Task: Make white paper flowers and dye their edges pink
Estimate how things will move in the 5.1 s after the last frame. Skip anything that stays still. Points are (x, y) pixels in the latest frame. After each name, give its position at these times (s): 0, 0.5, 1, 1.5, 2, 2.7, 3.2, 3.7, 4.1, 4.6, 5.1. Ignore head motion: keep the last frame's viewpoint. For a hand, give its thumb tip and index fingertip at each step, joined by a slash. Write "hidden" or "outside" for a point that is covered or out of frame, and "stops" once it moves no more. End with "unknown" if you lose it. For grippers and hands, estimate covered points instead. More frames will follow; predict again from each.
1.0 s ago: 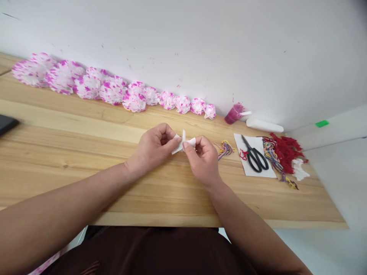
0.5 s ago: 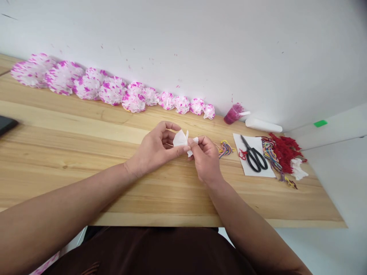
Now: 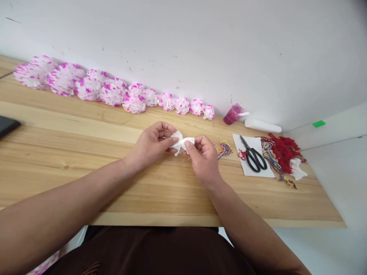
left hand: (181, 138)/(175, 133) (186, 144)/(178, 126) (182, 138)/(181, 134) (186, 141)/(181, 134) (185, 141)/(178, 139) (183, 143)/(180, 145) (176, 146)/(182, 146) (178, 144)/(182, 144) (180, 146)/(183, 143) (180, 143)/(181, 146) (177, 147)/(182, 149)
right hand: (185, 141)/(191, 146) (190, 137)/(190, 142) (185, 146)/(188, 140) (191, 139)/(193, 139) (184, 145)/(187, 147) (186, 144)/(185, 147) (187, 144)/(188, 146) (186, 145)/(187, 148) (186, 148)/(184, 145) (186, 149)/(182, 145) (183, 147)/(183, 145)

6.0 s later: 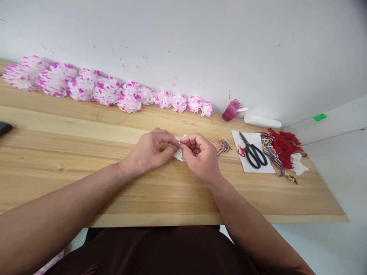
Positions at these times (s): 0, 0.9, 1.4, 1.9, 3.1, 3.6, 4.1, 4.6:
left hand: (174, 148)/(180, 148) (179, 147)/(180, 147) (179, 146)/(179, 147) (177, 141)/(177, 151) (179, 145)/(180, 149) (179, 146)/(180, 149) (180, 148)/(179, 149) (178, 143)/(176, 148)

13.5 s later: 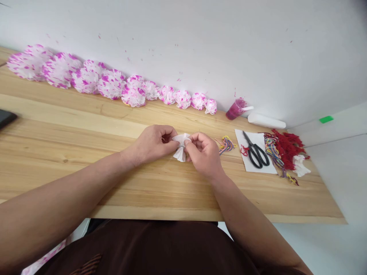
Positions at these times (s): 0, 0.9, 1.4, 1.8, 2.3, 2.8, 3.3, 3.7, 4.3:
white pleated paper flower: (181, 147) (182, 147) (180, 147) (182, 147) (180, 146) (182, 144) (180, 143) (182, 141) (183, 139)
left hand: (179, 144)/(174, 147) (182, 142)/(179, 143) (182, 141)/(178, 142) (181, 139)/(179, 142) (182, 140)/(178, 141) (185, 140)/(180, 141) (184, 134)/(178, 138) (182, 133)/(177, 136) (187, 135)/(181, 134)
right hand: (184, 141)/(187, 146) (183, 143)/(186, 148) (180, 148)/(183, 150) (184, 145)/(188, 150) (184, 143)/(188, 148) (183, 139)/(186, 147) (182, 145)/(186, 150) (185, 140)/(189, 146) (182, 143)/(188, 149)

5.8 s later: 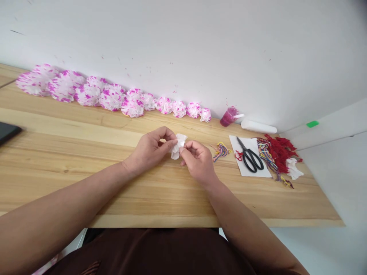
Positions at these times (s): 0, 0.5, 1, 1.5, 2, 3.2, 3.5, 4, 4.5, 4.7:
white pleated paper flower: (178, 146) (178, 154) (176, 155) (177, 153) (177, 153) (174, 158) stops
left hand: (179, 140)/(174, 143) (180, 144)/(174, 143) (180, 144)/(177, 148) (178, 142)/(175, 144) (175, 142)/(174, 145) (175, 147)/(179, 151) (174, 148)/(179, 151) (178, 150)/(180, 150) stops
right hand: (180, 148)/(183, 154) (180, 152)/(183, 147) (182, 149)/(184, 152) (184, 149)/(185, 145) (185, 150)/(183, 147) (181, 151)/(182, 155) stops

